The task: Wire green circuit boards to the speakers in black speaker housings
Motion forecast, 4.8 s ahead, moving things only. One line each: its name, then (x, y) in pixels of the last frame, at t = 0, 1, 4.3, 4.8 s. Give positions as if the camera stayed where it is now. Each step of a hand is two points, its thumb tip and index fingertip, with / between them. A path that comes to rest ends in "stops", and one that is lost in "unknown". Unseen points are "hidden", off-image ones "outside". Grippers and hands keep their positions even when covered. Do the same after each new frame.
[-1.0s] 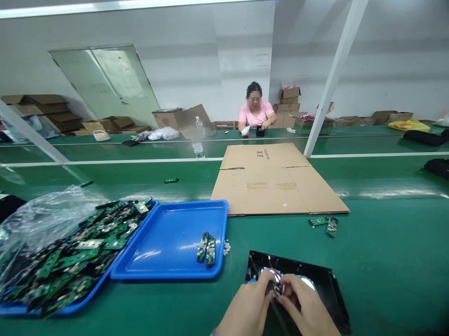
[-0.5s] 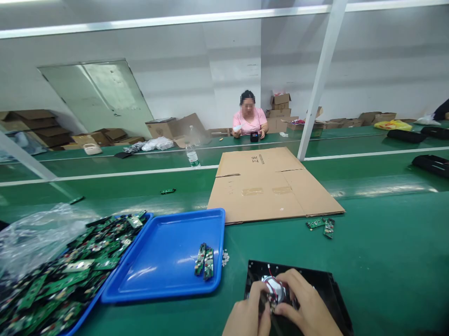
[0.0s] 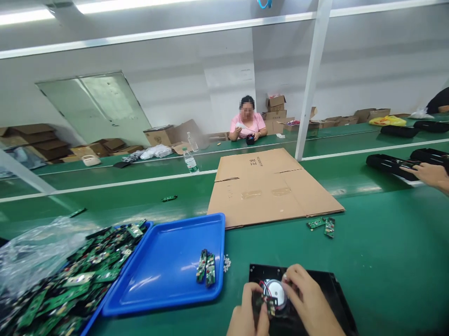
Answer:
green circuit board: (270, 304) (271, 292) hidden hidden
left hand: (259, 303)/(262, 296) (267, 290)/(266, 283) (256, 318)/(263, 302) (269, 322)/(273, 315)
right hand: (284, 281)/(282, 289) (285, 300)/(285, 312) unknown

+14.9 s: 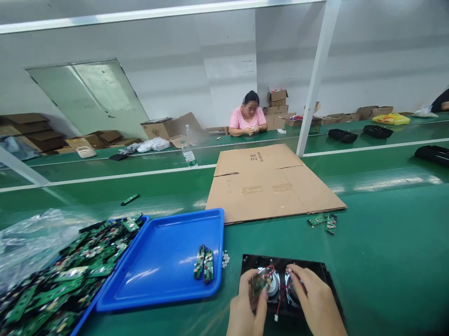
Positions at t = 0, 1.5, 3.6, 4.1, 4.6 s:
green circuit board: (259, 283) (262, 287) (265, 290) stops
left hand: (259, 289)/(258, 273) (260, 292)/(269, 273) (263, 297)/(272, 279) unknown
right hand: (295, 272)/(286, 268) (278, 282)/(276, 296) (280, 282)/(278, 299) (281, 287)/(271, 279) (283, 285)/(277, 279)

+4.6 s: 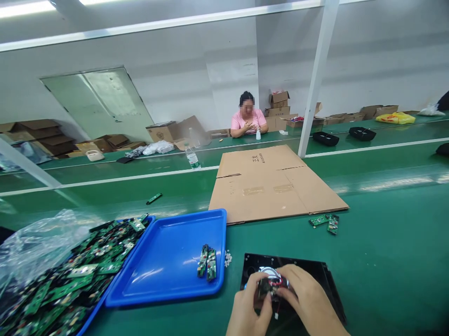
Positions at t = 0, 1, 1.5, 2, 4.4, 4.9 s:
green circuit board: (265, 288) (266, 281) (271, 279) (276, 287) hidden hidden
left hand: (270, 295)/(270, 277) (272, 291)/(270, 274) (272, 293)/(274, 277) (270, 295)/(281, 285) unknown
right hand: (284, 284)/(278, 278) (287, 289)/(282, 296) (287, 297)/(278, 295) (288, 289)/(284, 279) unknown

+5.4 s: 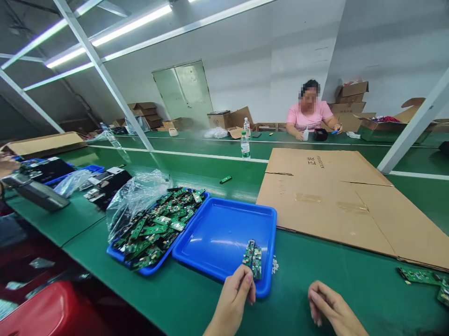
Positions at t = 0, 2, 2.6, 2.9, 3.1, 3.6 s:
green circuit board: (248, 255) (295, 252) (309, 261) (309, 265) (311, 268) (310, 272)
left hand: (251, 271)/(252, 294) (294, 256)/(286, 251) (311, 270)/(308, 268) (311, 275)/(306, 270) (314, 278)/(307, 273) (299, 282)/(311, 280)
right hand: (311, 293)/(311, 310) (320, 271)/(318, 288) (324, 276)/(323, 290) (335, 267)/(338, 285) (332, 268)/(339, 287) (321, 275)/(323, 255)

